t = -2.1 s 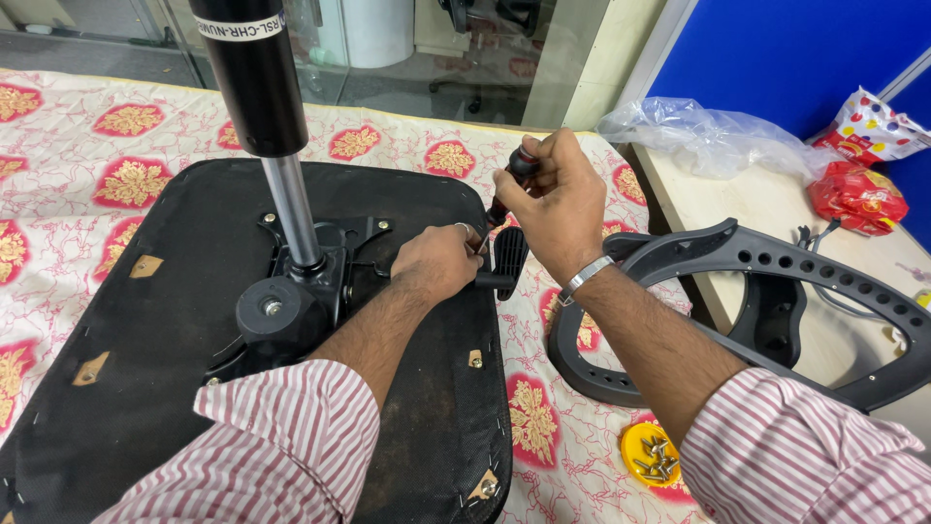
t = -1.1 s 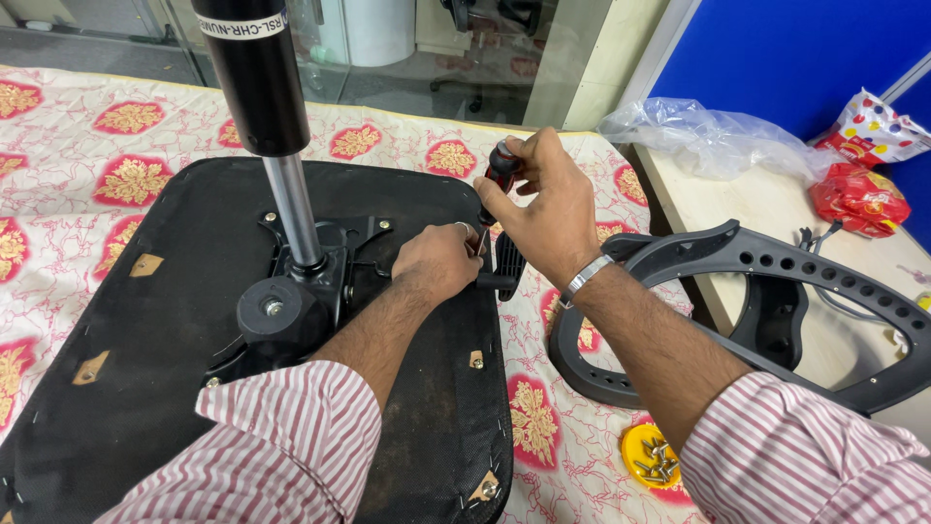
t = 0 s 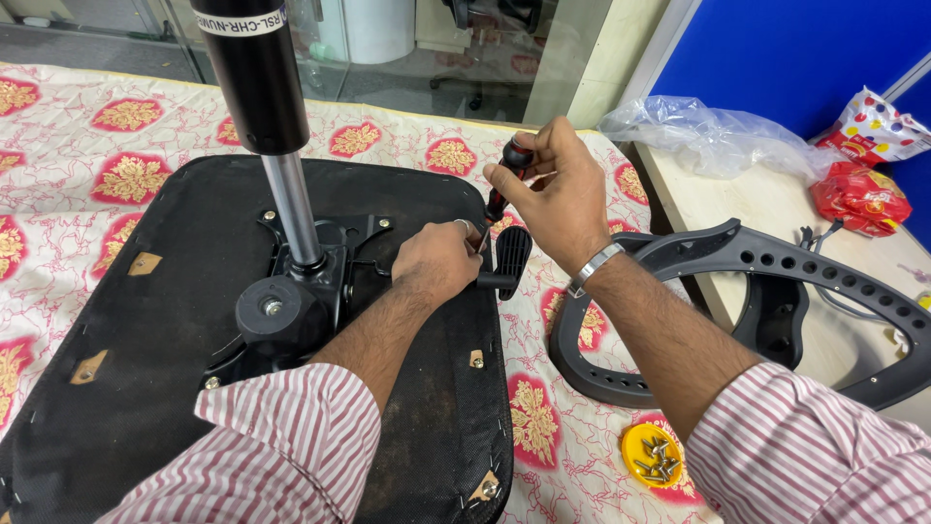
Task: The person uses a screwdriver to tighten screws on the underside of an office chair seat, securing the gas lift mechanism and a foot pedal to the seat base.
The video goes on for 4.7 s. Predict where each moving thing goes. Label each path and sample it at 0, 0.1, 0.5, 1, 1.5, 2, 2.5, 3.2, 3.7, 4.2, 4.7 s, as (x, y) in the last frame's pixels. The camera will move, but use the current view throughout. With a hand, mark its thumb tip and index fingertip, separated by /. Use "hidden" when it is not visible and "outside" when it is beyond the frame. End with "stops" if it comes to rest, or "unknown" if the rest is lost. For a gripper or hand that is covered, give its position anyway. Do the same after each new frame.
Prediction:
left hand: (474, 264)/(475, 249) (477, 262)/(474, 245) (491, 240)/(477, 238) (481, 239)/(477, 236) (491, 233)/(478, 231) (478, 231)/(477, 229) (492, 241)/(479, 233) (487, 237)/(479, 233) (485, 237)/(475, 234) (479, 240)/(480, 233) (485, 236)/(477, 224)
right hand: (493, 172)/(530, 155) (498, 169)/(527, 148) (492, 172)/(516, 148) (489, 172)/(511, 150) (492, 168)/(520, 148) (488, 169)/(513, 147) stops

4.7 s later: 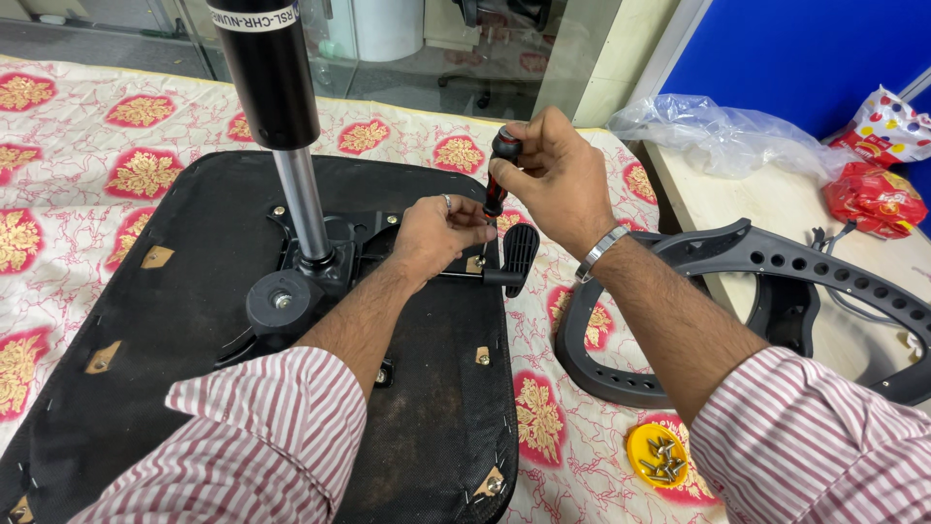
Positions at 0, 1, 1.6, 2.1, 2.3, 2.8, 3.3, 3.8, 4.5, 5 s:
right hand: (490, 161)/(519, 143) (497, 169)/(533, 154) (504, 169)/(530, 151) (494, 174)/(525, 151) (493, 174)/(528, 156) (505, 184)/(521, 151) (496, 177)/(522, 153) (501, 170)/(537, 157) (500, 173)/(526, 151) (504, 172)/(535, 153)

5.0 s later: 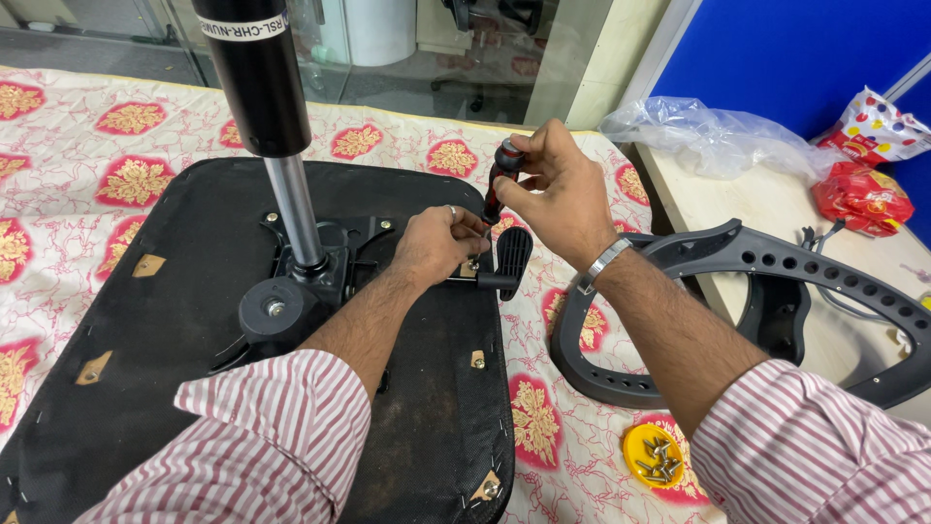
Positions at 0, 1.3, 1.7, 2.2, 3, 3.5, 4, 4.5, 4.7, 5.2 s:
right hand: (495, 177)/(525, 157) (494, 175)/(528, 161) (495, 175)/(526, 161) (489, 180)/(526, 166) (492, 205)/(503, 155) (483, 181)/(508, 157) (494, 175)/(525, 158) (488, 179)/(509, 156) (484, 176)/(518, 164) (492, 175)/(524, 155)

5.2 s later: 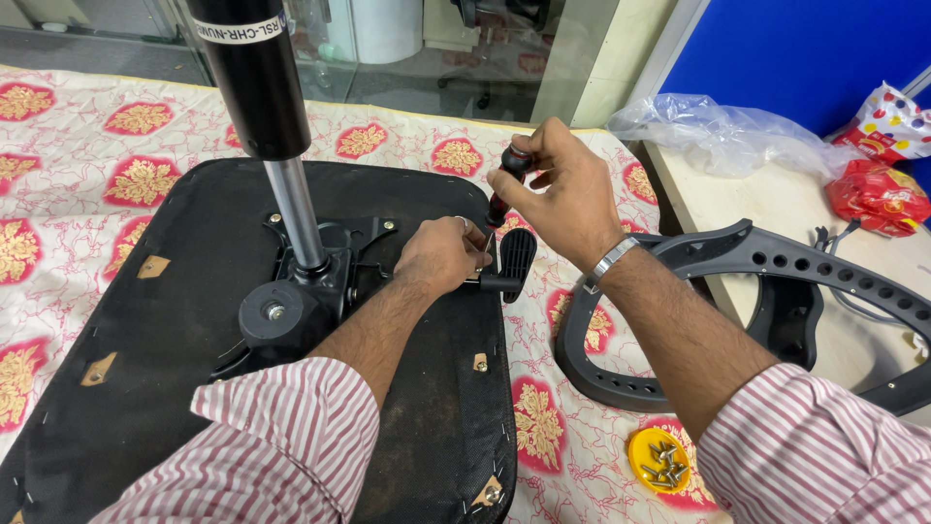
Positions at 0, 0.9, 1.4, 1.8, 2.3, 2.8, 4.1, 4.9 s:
left hand: (486, 260)/(480, 249) (498, 240)/(482, 242) (496, 244)/(483, 241) (492, 245)/(483, 242) (496, 243)/(480, 240) (492, 242)/(481, 237) (494, 246)/(484, 241) (494, 253)/(482, 241)

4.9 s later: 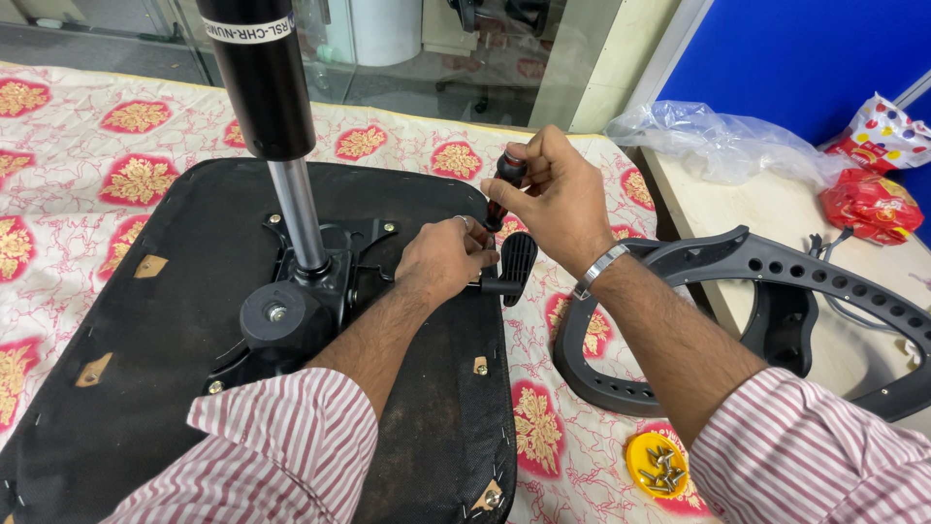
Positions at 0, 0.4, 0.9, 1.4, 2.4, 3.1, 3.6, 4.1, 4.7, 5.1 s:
left hand: (493, 257)/(481, 244) (490, 256)/(479, 244) (478, 247)/(483, 232) (489, 247)/(481, 245) (486, 250)/(479, 249) (485, 252)/(481, 246) stops
right hand: (492, 186)/(523, 171) (487, 189)/(518, 169) (487, 180)/(526, 168) (485, 185)/(512, 168) (483, 199)/(495, 147) (489, 199)/(506, 154) (496, 187)/(527, 164) (490, 187)/(519, 160) (492, 197)/(513, 168) (485, 196)/(524, 174)

